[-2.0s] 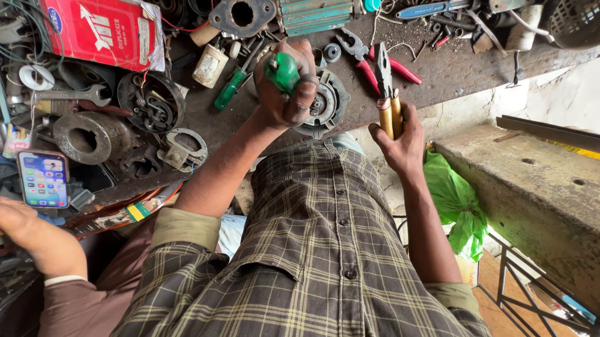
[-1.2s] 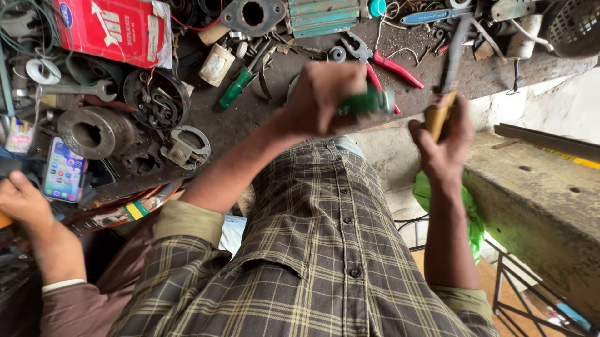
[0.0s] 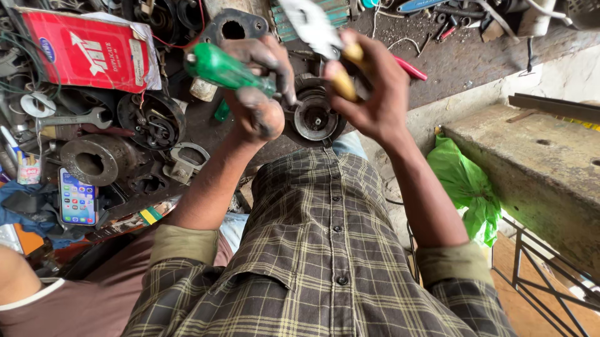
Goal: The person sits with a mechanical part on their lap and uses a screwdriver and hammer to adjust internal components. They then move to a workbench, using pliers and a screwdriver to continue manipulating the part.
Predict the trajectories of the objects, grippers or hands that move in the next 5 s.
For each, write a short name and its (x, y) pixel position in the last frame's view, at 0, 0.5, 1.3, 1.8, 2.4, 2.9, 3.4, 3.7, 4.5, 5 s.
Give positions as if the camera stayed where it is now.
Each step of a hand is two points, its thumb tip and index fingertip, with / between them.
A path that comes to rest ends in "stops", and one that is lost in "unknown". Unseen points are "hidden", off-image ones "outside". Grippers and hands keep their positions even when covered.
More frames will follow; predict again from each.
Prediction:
green-handled screwdriver: (239, 75) (268, 92) (334, 87) (377, 191) (368, 191) (375, 194) (374, 163) (382, 154) (381, 161) (390, 152)
yellow-handled pliers: (328, 49) (367, 93) (370, 52) (484, 130) (444, 142) (447, 141) (449, 155) (469, 205) (487, 214) (541, 258)
left hand: (251, 99)/(271, 57) (276, 110)/(297, 74) (349, 106)/(357, 80) (400, 199)/(381, 178) (409, 193)/(373, 175) (406, 199)/(383, 175) (384, 164)/(372, 141) (404, 142)/(387, 133) (390, 157)/(389, 137) (400, 139)/(390, 132)
right hand: (333, 88)/(350, 41) (340, 126)/(363, 98) (353, 90)/(376, 51) (442, 152)/(463, 129) (406, 166)/(427, 146) (410, 165)/(430, 143) (411, 178)/(441, 146) (429, 205)/(483, 181) (446, 200)/(481, 188) (457, 212)/(480, 192)

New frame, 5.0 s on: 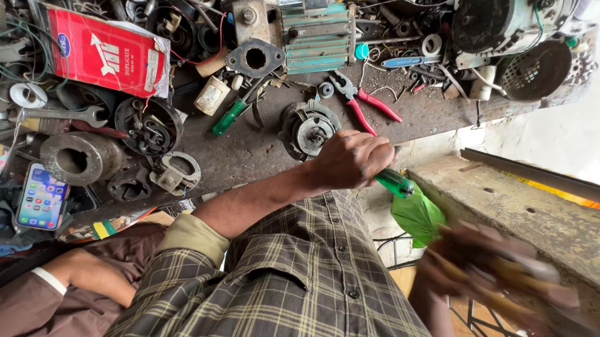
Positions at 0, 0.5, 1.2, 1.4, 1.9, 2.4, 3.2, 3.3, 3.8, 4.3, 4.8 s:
green-handled screwdriver: (379, 174) (384, 165) (384, 159) (389, 153) (389, 147) (385, 134) (387, 138) (390, 135) (396, 133) (382, 143) (371, 127)
yellow-handled pliers: (497, 273) (448, 201) (461, 187) (534, 213) (461, 179) (438, 171) (531, 168) (550, 194) (477, 157) (463, 166) (446, 154)
round metal motor assembly: (311, 131) (311, 131) (311, 131) (311, 131) (311, 131) (311, 131) (311, 131) (311, 131) (311, 131) (311, 131) (300, 120)
left hand: (387, 164)/(379, 157) (390, 147)/(382, 142) (382, 134)/(379, 139) (386, 134)/(382, 136) (390, 123)/(382, 128) (385, 114)/(377, 120) (389, 111)/(379, 120) (385, 119)/(383, 117) (393, 114)/(387, 115) (392, 127)/(379, 121) (378, 128)/(365, 107)
right hand: (430, 233)/(447, 217) (415, 203)/(438, 188) (424, 193)/(443, 180) (449, 195)/(462, 182) (427, 189)/(446, 171) (420, 185)/(436, 167) (512, 178)/(532, 161) (470, 177)/(489, 159) (433, 179)/(452, 155) (419, 182)/(441, 156) (411, 168)/(441, 141)

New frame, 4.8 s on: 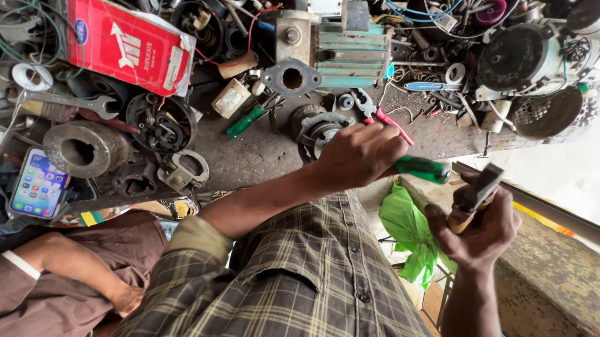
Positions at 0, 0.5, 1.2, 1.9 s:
yellow-handled pliers: (472, 201) (459, 181) (552, 219) (497, 197)
left hand: (408, 166)/(399, 145) (409, 156)/(399, 141) (408, 157)/(399, 137) (407, 152)/(396, 135)
right hand: (435, 209)/(467, 186) (443, 208)/(464, 203) (457, 200)/(478, 179) (466, 210)/(486, 191)

